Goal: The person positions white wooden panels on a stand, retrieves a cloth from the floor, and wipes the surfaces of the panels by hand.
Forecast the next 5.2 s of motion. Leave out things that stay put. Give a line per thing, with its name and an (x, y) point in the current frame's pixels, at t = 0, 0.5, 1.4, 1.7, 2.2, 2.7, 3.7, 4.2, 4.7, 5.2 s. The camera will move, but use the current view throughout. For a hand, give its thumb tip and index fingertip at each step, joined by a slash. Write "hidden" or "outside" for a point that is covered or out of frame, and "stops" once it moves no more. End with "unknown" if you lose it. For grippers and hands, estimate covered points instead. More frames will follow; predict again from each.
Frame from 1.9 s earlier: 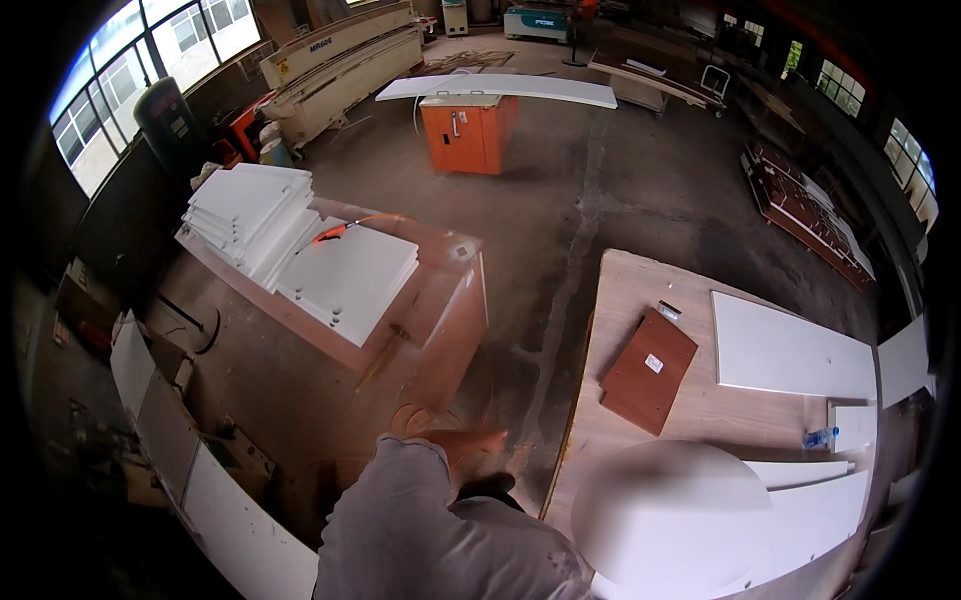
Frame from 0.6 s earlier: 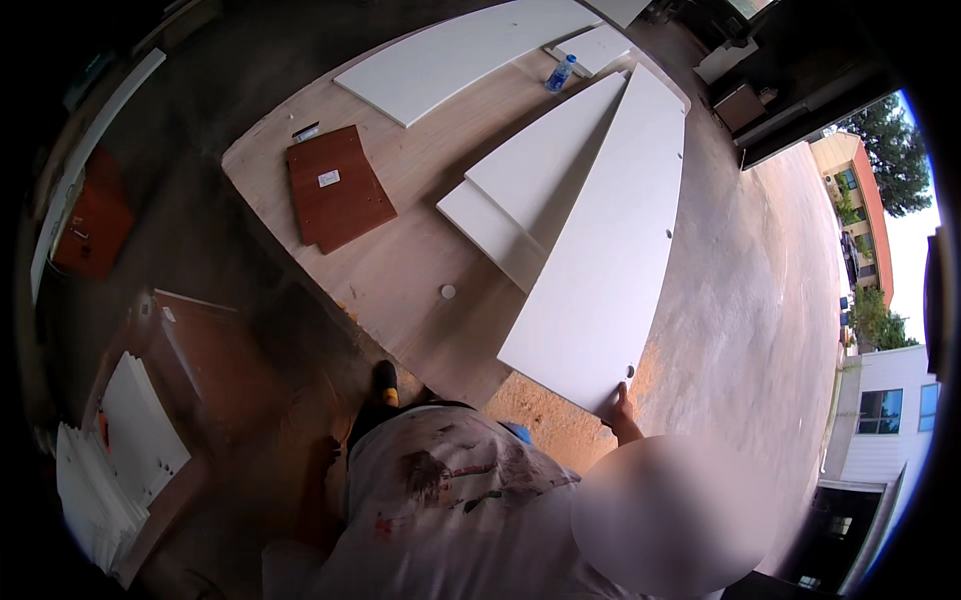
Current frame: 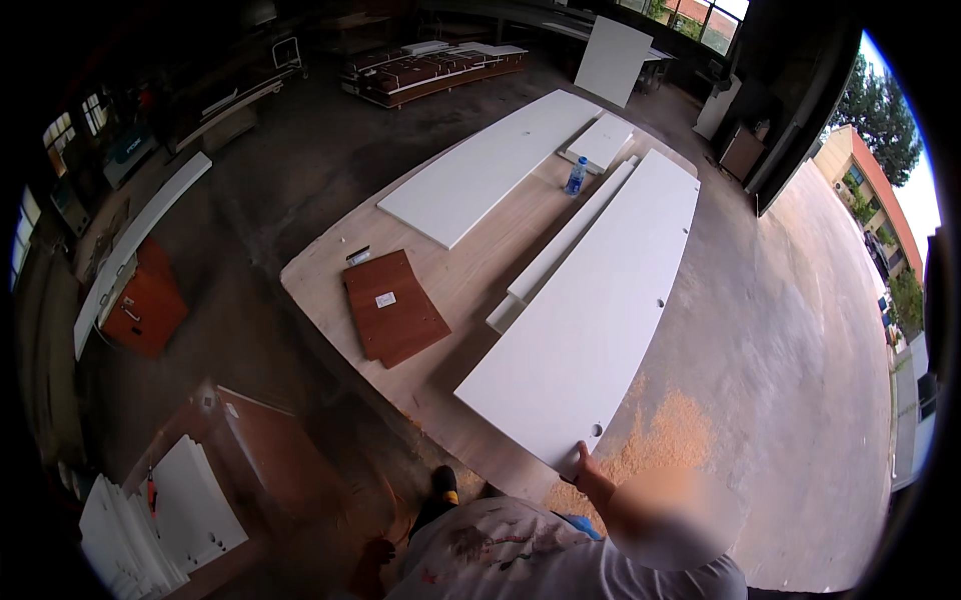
long white panel with hinge holes: (611, 280) (604, 279) (582, 292) (588, 285) (587, 288) (558, 349) (587, 253) (634, 227) stops
left hand: (394, 535)/(400, 540) (396, 519)/(397, 519) (505, 426)/(497, 432) (516, 431)/(512, 443) (484, 477)/(479, 477) (450, 510)/(448, 511) (575, 343)/(549, 338) (663, 238)/(646, 222) (665, 191)/(652, 178) (729, 207)/(727, 202)
right hand: (585, 439)/(575, 451) (542, 460)/(538, 469) (633, 468)/(630, 471) (637, 437)/(634, 440) (626, 453)/(623, 454) (585, 427)/(595, 411) (714, 379)/(712, 378) (723, 268)/(721, 267) (704, 194)/(700, 187) (693, 182)/(689, 179)

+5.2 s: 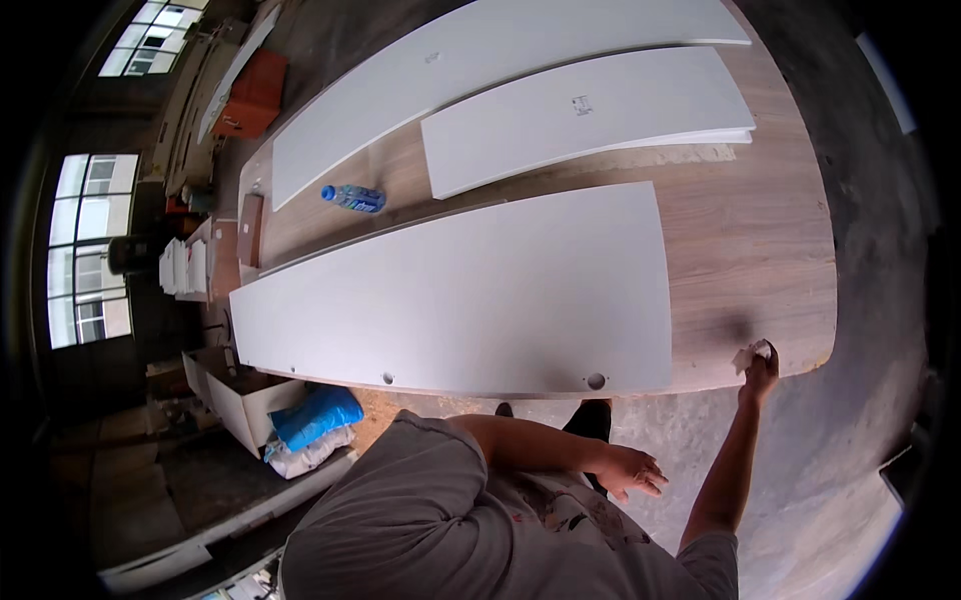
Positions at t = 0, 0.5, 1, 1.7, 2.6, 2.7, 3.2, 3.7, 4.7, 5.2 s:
crumpled white cloth: (751, 355) (569, 288) (380, 262) (410, 247) (440, 241) (474, 255) (415, 260) (514, 203) (611, 202) (648, 245)
small blue plastic bottle: (354, 198) (354, 198) (338, 228) (373, 272) (338, 207) (340, 202) (351, 202) stops
left hand: (630, 492)/(665, 481) (378, 224)/(345, 233) (370, 236)/(352, 213) (395, 287)/(397, 248) (372, 209)/(353, 193) (370, 203)/(350, 191) (376, 203)/(354, 193) (370, 261)/(366, 250) (362, 262)/(358, 252) (362, 260)/(358, 250)
right hand: (759, 350)/(766, 333) (606, 284)/(613, 247) (421, 254)/(425, 228) (448, 223)/(431, 229) (489, 219)/(476, 213) (522, 244)/(519, 231) (414, 295)/(426, 259) (498, 228)/(529, 201) (590, 201)/(641, 186) (614, 232)/(667, 225)

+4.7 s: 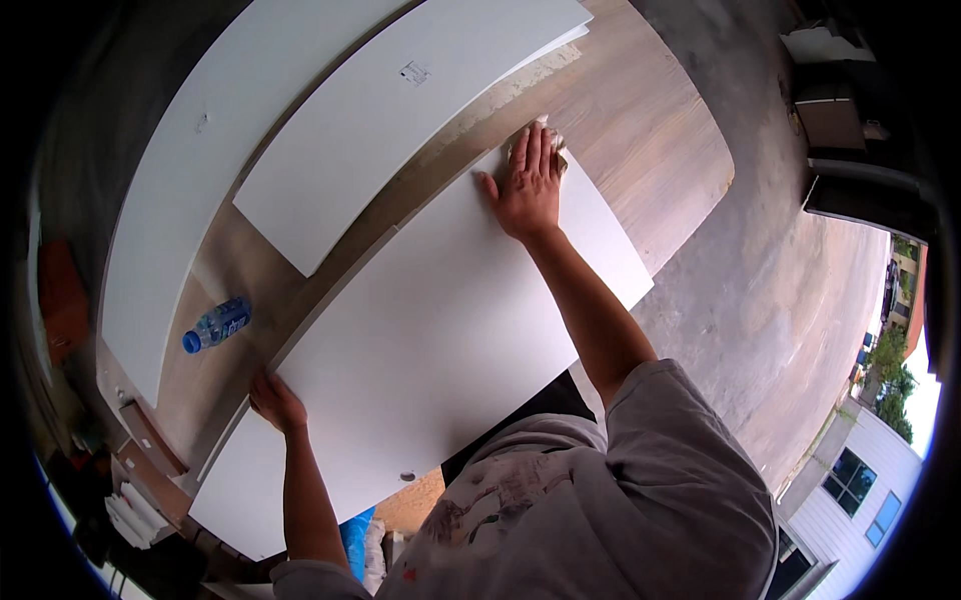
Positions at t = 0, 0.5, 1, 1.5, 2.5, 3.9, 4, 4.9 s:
crumpled white cloth: (541, 147) (594, 174) (654, 286) (596, 283) (387, 304) (452, 417) (524, 342) (261, 401)
left hand: (277, 373)/(262, 364) (274, 370)/(260, 362) (264, 368)/(253, 362) (257, 362)/(248, 357) (272, 369)/(261, 362) (295, 404)/(267, 391) (298, 441)/(271, 429) (301, 471)/(275, 456)
right hand: (497, 157)/(545, 118) (539, 177)/(588, 145) (611, 263)/(657, 248) (538, 298)/(586, 269) (397, 343)/(383, 299) (449, 442)/(440, 411) (496, 366)/(504, 332) (267, 436)/(254, 399)

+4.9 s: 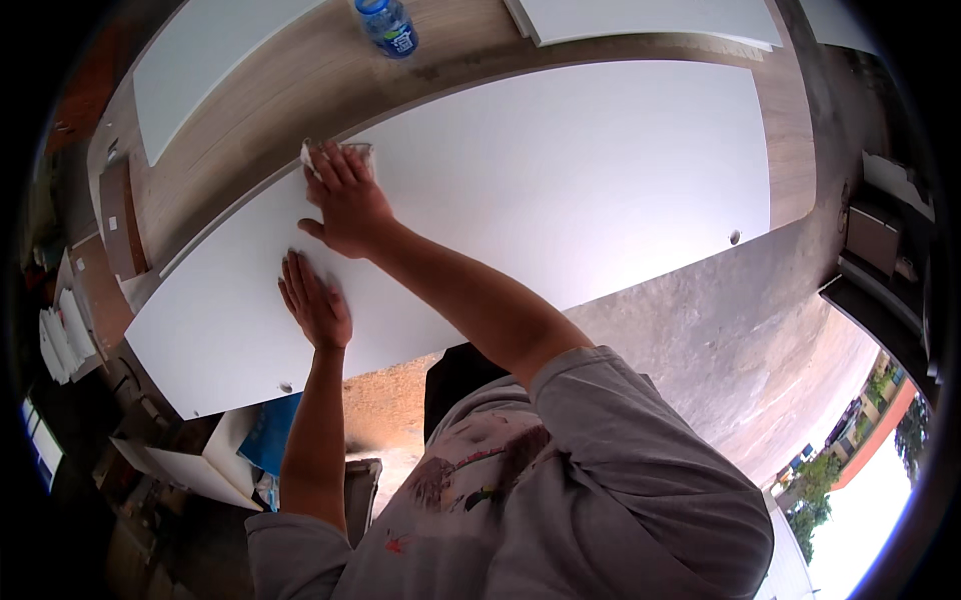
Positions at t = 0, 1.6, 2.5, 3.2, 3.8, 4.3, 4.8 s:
crumpled white cloth: (339, 162) (267, 186) (155, 369) (141, 354) (188, 406) (172, 388) (222, 402)
left hand: (338, 285)/(304, 257) (249, 337)/(222, 323) (221, 394)/(210, 386) (217, 394)/(206, 387) (219, 390)/(208, 382) (216, 392)/(204, 386) (251, 441)/(239, 438)
right hand: (320, 215)/(330, 156) (275, 223)/(256, 178) (171, 383)/(154, 369) (165, 371)/(146, 356) (199, 411)/(181, 403) (193, 396)/(175, 389) (248, 421)/(229, 410)

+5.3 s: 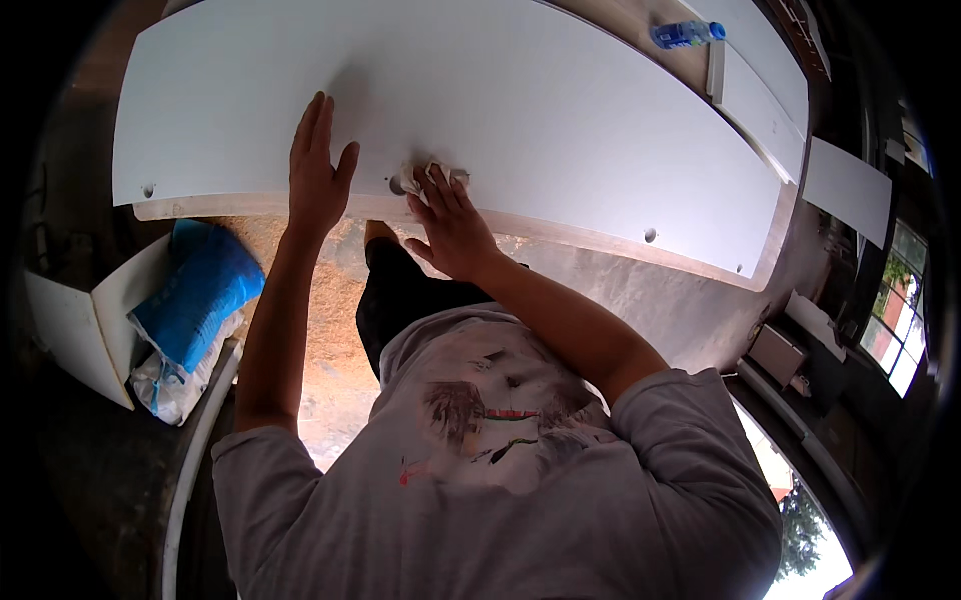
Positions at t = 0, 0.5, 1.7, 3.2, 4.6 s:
long white panel with hinge holes: (503, 112) (503, 112) (510, 133) (581, 107) (598, 151)
crumpled white cloth: (432, 180) (638, 197) (573, 268) (606, 309) (735, 247)
left hand: (349, 142)/(330, 99) (289, 382)/(266, 356) (471, 232)/(494, 175) (554, 2)/outside (696, 114)/(704, 87)
right hand: (414, 240)/(419, 194) (595, 205)/(627, 184) (605, 230)/(582, 231) (622, 303)/(615, 292) (729, 232)/(742, 234)

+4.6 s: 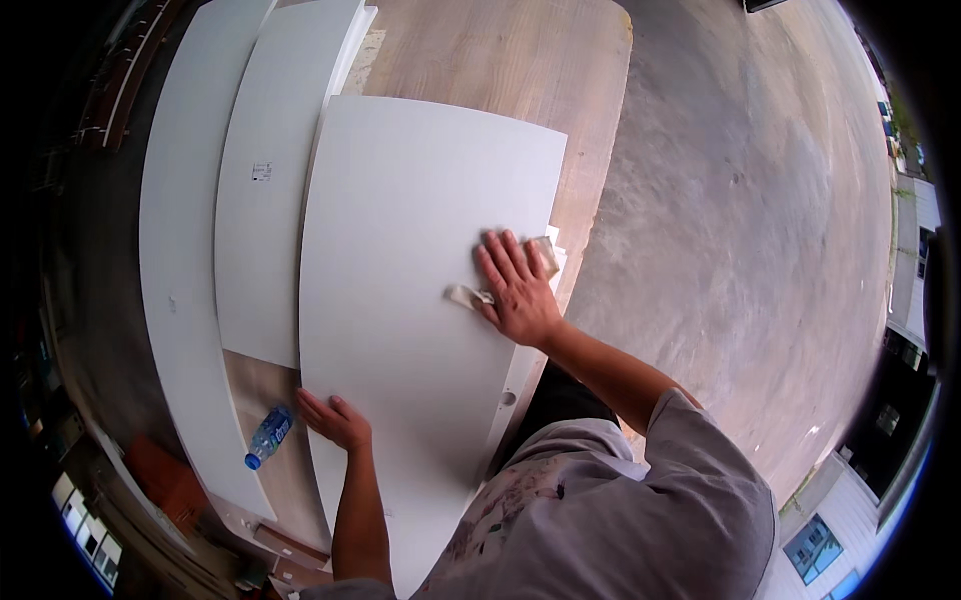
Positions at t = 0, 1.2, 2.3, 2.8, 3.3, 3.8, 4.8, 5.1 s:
crumpled white cloth: (518, 265) (376, 85) (249, 425) (201, 469) (227, 413) (254, 402) (327, 372) (312, 229)
small blue plastic bottle: (270, 436) (270, 436) hidden (233, 481) (251, 415) (254, 417) (235, 421) (235, 421)
left hand: (338, 394)/(303, 388) (343, 393)/(309, 387) (355, 369)/(327, 359) (348, 374)/(317, 368) (349, 372)/(317, 364) (352, 371)/(318, 365) (336, 399)/(304, 395) (337, 402)/(305, 397)
right hand: (488, 297)/(491, 246) (351, 93)/(379, 77) (269, 451)/(266, 442) (204, 477)/(201, 464) (237, 415)/(236, 417) (234, 420)/(233, 412) (344, 363)/(312, 343) (326, 269)/(306, 236)

